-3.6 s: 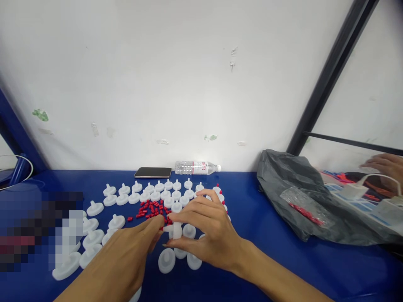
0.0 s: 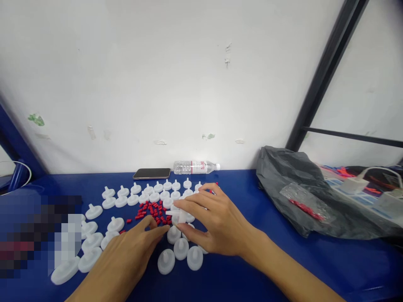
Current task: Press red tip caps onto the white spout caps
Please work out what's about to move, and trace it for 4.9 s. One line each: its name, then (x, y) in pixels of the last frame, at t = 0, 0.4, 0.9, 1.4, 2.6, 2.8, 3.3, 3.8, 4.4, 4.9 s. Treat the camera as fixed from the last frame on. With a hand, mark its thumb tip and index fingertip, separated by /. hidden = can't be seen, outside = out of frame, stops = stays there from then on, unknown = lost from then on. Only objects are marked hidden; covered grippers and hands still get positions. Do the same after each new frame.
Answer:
white spout cap: (178, 216) (177, 217) (175, 221) (176, 220) (174, 228) (175, 229) (172, 229) (172, 223) (169, 234) (167, 236)
left hand: (153, 232)/(167, 233) (152, 230)/(158, 234) (163, 223)/(164, 224) (163, 222)/(161, 220) (157, 227)/(165, 232) (156, 226)/(166, 230) (156, 227)/(165, 236) (159, 229)/(162, 240) (162, 235)/(158, 264) (161, 235)/(157, 265)
right hand: (179, 223)/(174, 208) (177, 225)/(173, 208) (176, 230)/(172, 213) (175, 232)/(171, 213) (174, 235)/(168, 220) (174, 235)/(168, 218) (175, 234)/(167, 216) (177, 229)/(165, 213) (171, 239)/(162, 223) (172, 241)/(160, 223)

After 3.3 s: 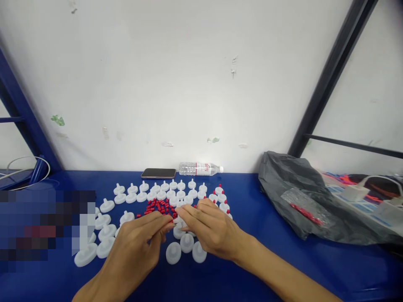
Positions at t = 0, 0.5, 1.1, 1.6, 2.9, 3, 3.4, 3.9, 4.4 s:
white spout cap: (181, 221) (178, 215) (180, 222) (178, 223) (185, 217) (184, 221) (181, 222) (177, 232) (176, 239)
red tip cap: (173, 221) hidden hidden hidden hidden hidden (167, 228) (170, 236) (175, 248)
left hand: (167, 219)/(175, 228) (170, 221)/(172, 231) (173, 225)/(169, 251) (173, 225)/(168, 252) unknown
right hand: (184, 226)/(177, 210) (186, 221)/(177, 207) (181, 229)/(175, 214) (183, 230)/(174, 213) (184, 232)/(179, 208) (182, 236)/(176, 211) (181, 234)/(171, 213) (176, 244)/(169, 226) (177, 246)/(168, 232)

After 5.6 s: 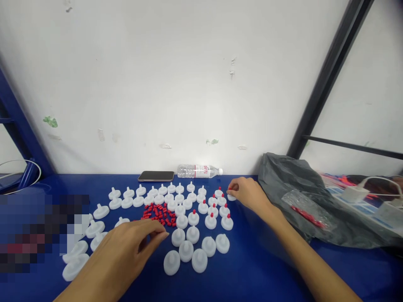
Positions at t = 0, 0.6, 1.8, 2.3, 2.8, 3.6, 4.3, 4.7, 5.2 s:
white spout cap: (193, 235) (193, 235) (190, 223) (188, 229) (182, 228) (212, 185) (239, 202) (239, 212) (239, 212)
red tip cap: hidden hidden (172, 223) (177, 231) (187, 213) (202, 186) (239, 194) (241, 206) (241, 206)
left hand: (163, 233)/(163, 242) (158, 236)/(167, 231) (171, 221)/(175, 223) (176, 232)/(182, 230) (172, 235)/(172, 253) (168, 228)/(170, 239) (140, 245)/(173, 223) (144, 243)/(171, 229) (158, 232)/(164, 240)
right hand: (230, 191)/(230, 192) (226, 180)/(230, 189) (184, 237)/(183, 221) (178, 254)/(182, 225) (181, 248)/(173, 218) (211, 189)/(206, 186) (234, 198)/(237, 200) (230, 193)/(236, 198) (218, 243)/(222, 236)

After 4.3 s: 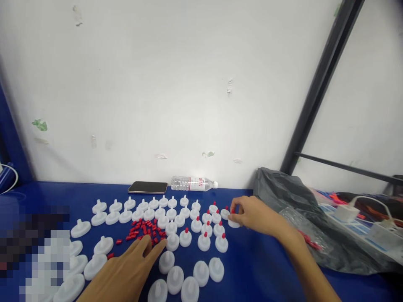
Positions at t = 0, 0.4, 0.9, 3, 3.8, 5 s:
white spout cap: (235, 221) (236, 233) stops
white spout cap: (216, 269) (216, 269) (215, 265) (173, 257) (198, 217) (223, 256)
red tip cap: (235, 211) (238, 226) stops
red tip cap: hidden hidden hidden (159, 259) (190, 222) hidden
left hand: (122, 271)/(163, 243) (127, 269)/(159, 250) (145, 255)/(151, 264) (158, 262)/(159, 282) (133, 256)/(151, 241) (133, 249)/(146, 251)
right hand: (230, 216)/(233, 217) (226, 210)/(231, 215) (212, 270)/(216, 261) (165, 277)/(163, 243) (197, 220)/(191, 220) (224, 255)/(220, 247)

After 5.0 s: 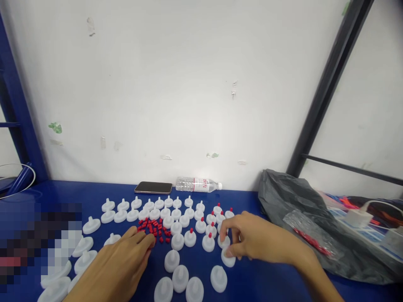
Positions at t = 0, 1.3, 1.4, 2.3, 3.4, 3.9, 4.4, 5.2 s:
white spout cap: (219, 279) (190, 261) (188, 256) (184, 262) (206, 238) (209, 259) stops
white spout cap: (195, 290) (195, 290) (195, 290) (195, 290) (195, 290) (195, 290) (195, 265) (189, 263)
red tip cap: hidden (177, 262) (176, 256) hidden (196, 238) hidden hidden hidden
left hand: (141, 247)/(153, 249) (171, 260)/(184, 261) (170, 256)/(182, 257) (149, 273)/(160, 286) (132, 264)/(166, 238) (145, 256)/(163, 253) unknown
right hand: (229, 256)/(224, 248) (174, 292)/(174, 238) (175, 290)/(174, 237) (175, 290)/(180, 259) (194, 247)/(198, 244) (197, 274)/(199, 257) (193, 262)/(194, 255) (178, 295)/(177, 250)

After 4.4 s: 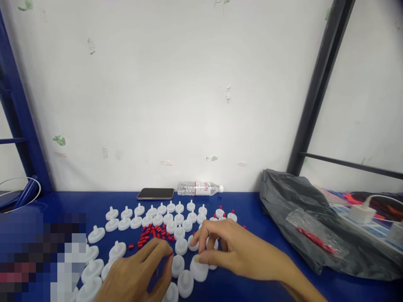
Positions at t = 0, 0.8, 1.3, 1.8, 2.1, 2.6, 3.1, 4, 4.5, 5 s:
white spout cap: (199, 268) (193, 267) (191, 251) (187, 262) (185, 265) (182, 240) (204, 254) hidden hidden hidden
white spout cap: (185, 284) (185, 284) (185, 284) (185, 284) (185, 284) (185, 284) (185, 284) (185, 284) (188, 273) (185, 267)
red tip cap: hidden (184, 267) (176, 258) (175, 254) (175, 252) (175, 249) (196, 250) hidden hidden hidden
right hand: (197, 265)/(198, 258) (184, 298)/(181, 253) (184, 280)/(183, 243) (179, 292)/(182, 260) (177, 292)/(178, 265) (191, 251)/(178, 243) (195, 257)/(196, 250) outside/(187, 274) (189, 289)/(190, 270) (186, 282)/(185, 262)

